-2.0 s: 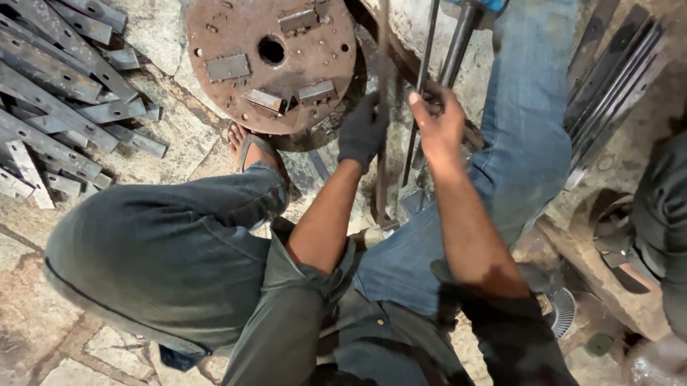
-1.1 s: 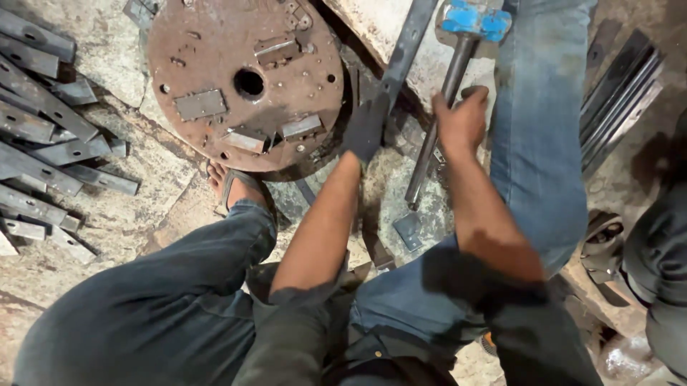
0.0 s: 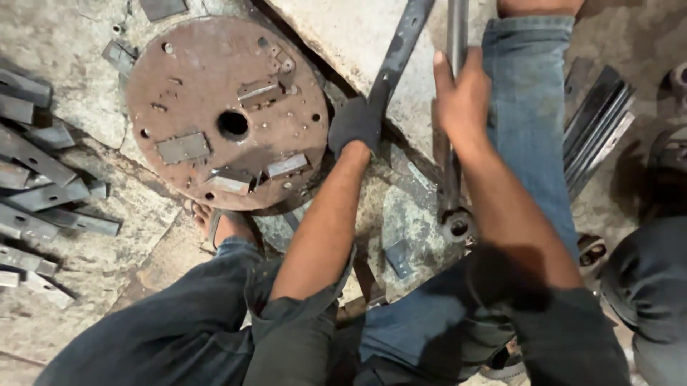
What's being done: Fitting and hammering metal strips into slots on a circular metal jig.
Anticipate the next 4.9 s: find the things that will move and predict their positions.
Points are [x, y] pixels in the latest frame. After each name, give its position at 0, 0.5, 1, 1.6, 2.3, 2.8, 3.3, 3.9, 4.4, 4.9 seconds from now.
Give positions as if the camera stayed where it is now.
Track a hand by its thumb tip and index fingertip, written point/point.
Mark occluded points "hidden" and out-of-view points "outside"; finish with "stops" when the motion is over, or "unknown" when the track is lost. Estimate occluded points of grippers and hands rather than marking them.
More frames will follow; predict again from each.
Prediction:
blue-headed hammer: [456, 70] [432, 99] [455, 85] [459, 62] [432, 95] [446, 72] [471, 218] outside stops
grey perforated metal strip: [399, 54] [393, 63] [397, 54] [403, 44] [394, 49] [399, 43] [391, 27] [394, 140] [431, 227] [423, 210]
long rusty metal bar: [346, 237] [346, 237] [346, 237] [346, 237] [346, 237] [346, 237] [346, 237] [346, 237] [331, 217] [340, 203]
left hand: [388, 78]/[369, 108] [389, 73]/[371, 102] [388, 75]/[367, 103] [389, 76]/[370, 105] [385, 70]/[367, 100] [385, 71]/[367, 100] [362, 116]/[361, 89] [406, 217]/[393, 218] [343, 207]/[313, 197] [345, 199]/[332, 192]
right hand: [438, 57]/[461, 57] [421, 100]/[439, 99] [433, 78]/[451, 83] [434, 43]/[456, 48] [418, 85]/[440, 88] [433, 44]/[453, 49] [419, 122]/[419, 139] [384, 129]/[394, 122] [427, 251]/[405, 222] [439, 224]/[401, 213]

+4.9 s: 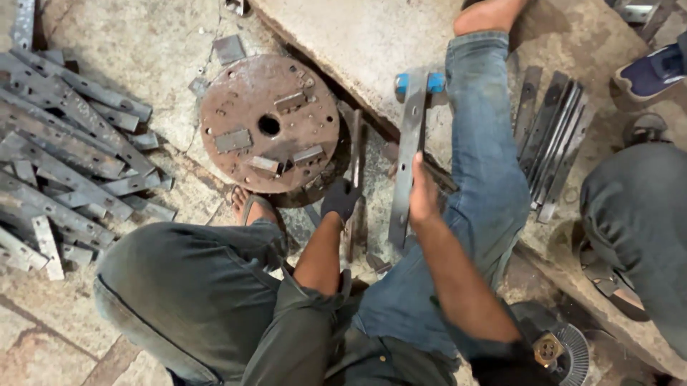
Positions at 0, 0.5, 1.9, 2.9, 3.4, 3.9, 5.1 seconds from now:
grey perforated metal strip: [409, 155] [406, 150] [408, 153] [413, 142] stops
long rusty metal bar: [354, 184] [380, 142] [398, 153] [388, 146] [392, 145] [396, 146] [389, 144]
left hand: [359, 190]/[349, 189] [383, 148]/[377, 131] [400, 133]/[397, 120] [388, 126]/[388, 118] [392, 128]/[393, 120] [397, 127]/[397, 119] [389, 124]/[390, 117]
right hand: [419, 159]/[395, 166] [406, 145]/[401, 144] [417, 132]/[408, 132] [413, 135]/[412, 126] [407, 136]/[408, 124] [411, 133]/[413, 120] [413, 135]/[414, 131]

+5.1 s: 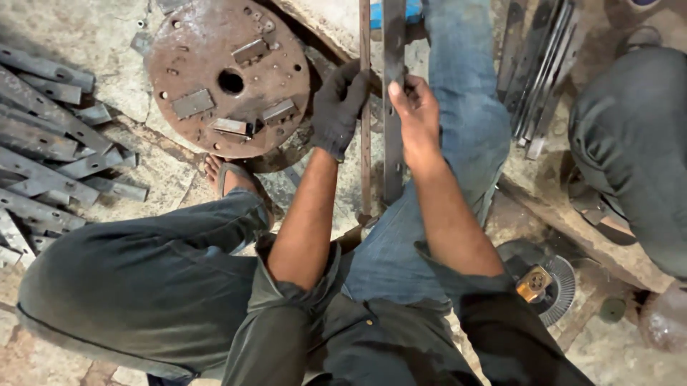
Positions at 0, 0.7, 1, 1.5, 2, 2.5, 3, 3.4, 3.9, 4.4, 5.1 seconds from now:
grey perforated metal strip: [394, 91] [400, 94] [397, 95] [398, 93] [397, 94] [412, 89] [393, 106] [392, 104] [393, 102] [394, 102] [387, 113]
long rusty metal bar: [365, 102] [382, 102] [379, 104] [380, 104] [380, 102] [372, 100] [369, 102] [374, 104] [375, 104] [377, 104] [364, 108]
left hand: [364, 76]/[367, 65] [381, 83]/[381, 71] [380, 84]/[380, 72] [382, 83]/[378, 69] [380, 83]/[377, 69] [369, 79]/[371, 67] [365, 80]/[367, 67] [372, 85]/[373, 72] [374, 85]/[374, 71] [376, 87]/[377, 72] [364, 95]/[367, 97]
right hand: [395, 87]/[396, 81] [400, 75]/[402, 72] [399, 76]/[402, 74] [399, 74]/[402, 71] [399, 76]/[398, 77] [434, 74]/[408, 72] [395, 82]/[392, 77] [395, 81]/[392, 78] [395, 77]/[391, 77] [397, 76]/[393, 73] [392, 84]/[385, 83]

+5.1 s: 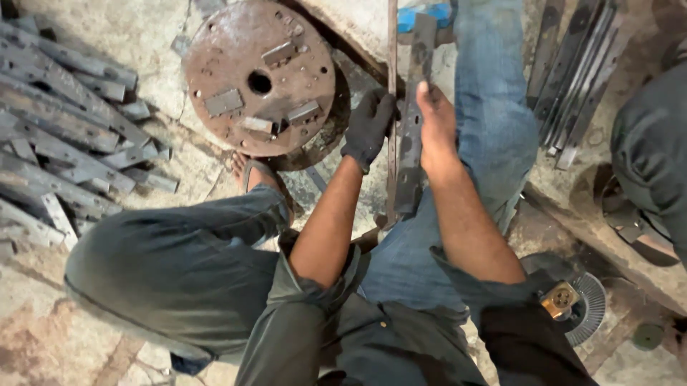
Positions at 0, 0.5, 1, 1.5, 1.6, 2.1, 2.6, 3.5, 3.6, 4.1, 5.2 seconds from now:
grey perforated metal strip: [414, 116] [399, 138] [307, 128] hidden hidden hidden hidden hidden hidden hidden hidden
long rusty metal bar: [392, 109] [372, 129] hidden hidden hidden [356, 151] [359, 149] [354, 154] stops
bundle of metal strips: [575, 80] hidden hidden hidden hidden [572, 48] [587, 81] [587, 84] [593, 82] [593, 88] [582, 74]
left hand: [392, 96]/[395, 99] [371, 129]/[365, 129] [350, 147]/[344, 147] [357, 147]/[353, 152] [365, 145]/[362, 150] [357, 141]/[352, 145] [362, 143]/[357, 149] [357, 145]/[353, 150] stops
right hand: [422, 86]/[415, 86] [395, 128]/[392, 132] [308, 139]/[307, 125] [274, 149]/[272, 129] [330, 139]/[331, 119] [544, 104]/[561, 100] [521, 115]/[556, 101] [547, 118]/[588, 118] [551, 122]/[596, 119] [554, 129]/[590, 133] [518, 126]/[553, 132]

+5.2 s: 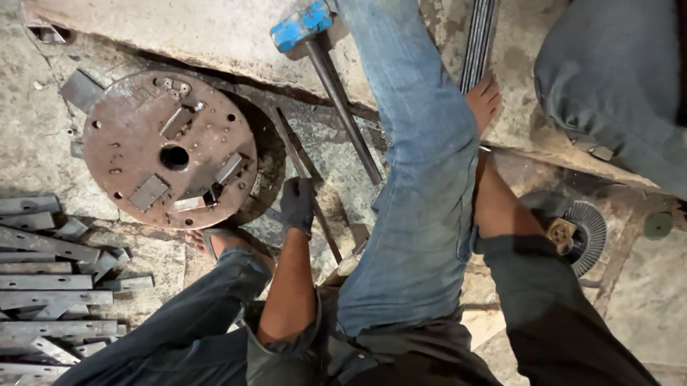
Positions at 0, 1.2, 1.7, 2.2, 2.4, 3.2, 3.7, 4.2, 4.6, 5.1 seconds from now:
long rusty metal bar: [306, 184] [299, 182] [300, 178] [304, 174] [306, 175] [306, 172] [304, 171] [306, 172] [291, 159] [227, 176]
bundle of metal strips: [479, 48] [496, 105] stops
orange-backed smartphone: [558, 236] [573, 246] [581, 244] [568, 238] [565, 230] [563, 247] [550, 235] [543, 272] stops
left hand: [305, 180]/[304, 183] [302, 179]/[301, 182] [302, 171]/[302, 175] [305, 169]/[304, 172] [307, 169]/[305, 173] [306, 166]/[304, 168] [302, 165]/[301, 167] [302, 163]/[299, 162] [294, 164]/[290, 162] [241, 188]/[233, 177]
right hand: [455, 78]/[494, 69] [536, 229]/[572, 237] [565, 201]/[520, 179] [564, 197]/[514, 171] [563, 197]/[513, 172] [540, 219]/[568, 224] [528, 209]/[567, 218] [480, 211]/[495, 182] [458, 267]/[484, 242] [587, 349]/[668, 319]

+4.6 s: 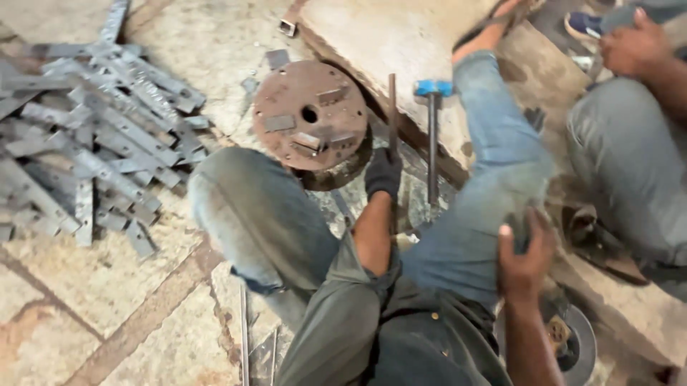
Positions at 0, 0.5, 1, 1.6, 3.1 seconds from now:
long rusty metal bar: [393, 150] [385, 109] [390, 79] [415, 16] [364, 12]
left hand: [394, 152]/[388, 154] [390, 118]/[383, 116] [385, 70]/[383, 62] [410, 26]/[418, 17] [372, 85]/[394, 72]
right hand: [504, 229]/[531, 210] [603, 237]/[652, 228] [569, 216]/[607, 197] [415, 76]/[424, 51] [420, 53]/[424, 40]

